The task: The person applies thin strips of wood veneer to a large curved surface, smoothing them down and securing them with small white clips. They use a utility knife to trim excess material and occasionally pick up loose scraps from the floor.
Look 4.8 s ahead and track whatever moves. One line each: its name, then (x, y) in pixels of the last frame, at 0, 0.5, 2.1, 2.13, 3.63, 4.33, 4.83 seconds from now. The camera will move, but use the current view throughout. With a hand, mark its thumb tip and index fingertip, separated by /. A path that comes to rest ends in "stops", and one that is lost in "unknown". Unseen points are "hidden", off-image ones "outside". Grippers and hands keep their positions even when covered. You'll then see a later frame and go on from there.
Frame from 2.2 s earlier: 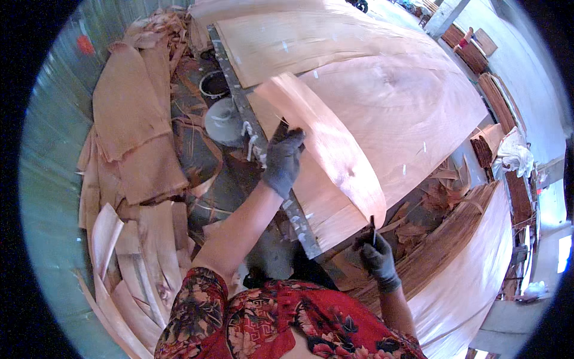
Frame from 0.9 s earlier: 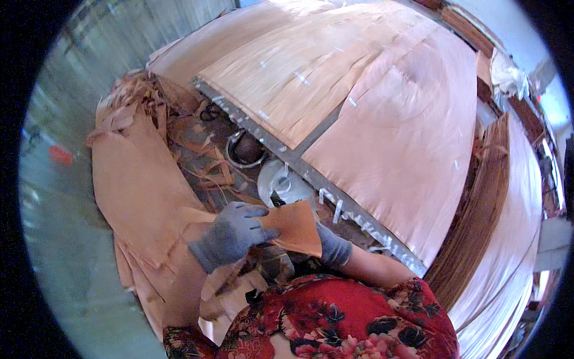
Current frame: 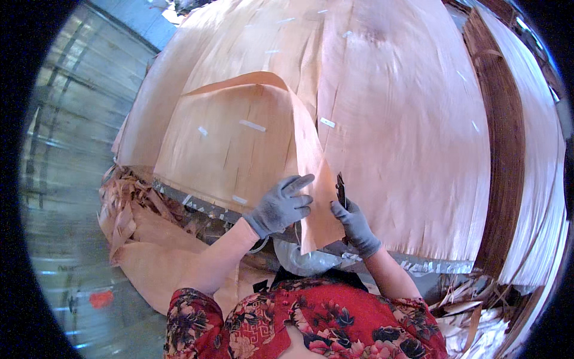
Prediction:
long tapered veneer strip: (305, 135) (271, 118) (313, 146) (312, 146) (309, 139) (309, 141) (309, 146)
black utility knife: (342, 191) (323, 194) (332, 192) (332, 193) (300, 229) (290, 227) (311, 234)
left hand: (303, 213)/(305, 211) (247, 110)/(271, 103) (304, 109)/(290, 89) (304, 108)/(287, 85) (312, 210)/(328, 197) (312, 213)/(327, 205) (310, 215)/(326, 206)
right hand: (329, 206)/(326, 199) (311, 199)/(314, 193) (323, 200)/(331, 206) (324, 200)/(332, 205) (308, 235)/(307, 230) (303, 233)/(302, 230) (322, 241)/(322, 237)

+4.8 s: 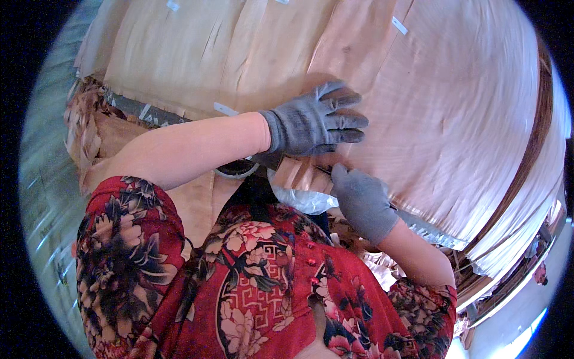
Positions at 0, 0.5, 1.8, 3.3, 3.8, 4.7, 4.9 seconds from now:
long tapered veneer strip: (352, 45) (352, 52) (357, 40) (318, 19) (359, 39) (366, 20) (371, 22)
black utility knife: (326, 170) (335, 174) (282, 213) (327, 112) (381, 111) (347, 114) (359, 115)
left hand: (332, 145)/(357, 139) (334, 161)/(365, 146) (338, 141)/(362, 129) (296, 3)/outside (347, 13)/outside (332, 33)/outside (341, 33)/outside
right hand: (340, 184)/(341, 178) (350, 190)/(352, 183) (274, 213)/(289, 208) (310, 112)/(318, 112) (364, 122)/(373, 119) (350, 128)/(355, 135) (356, 131)/(360, 134)

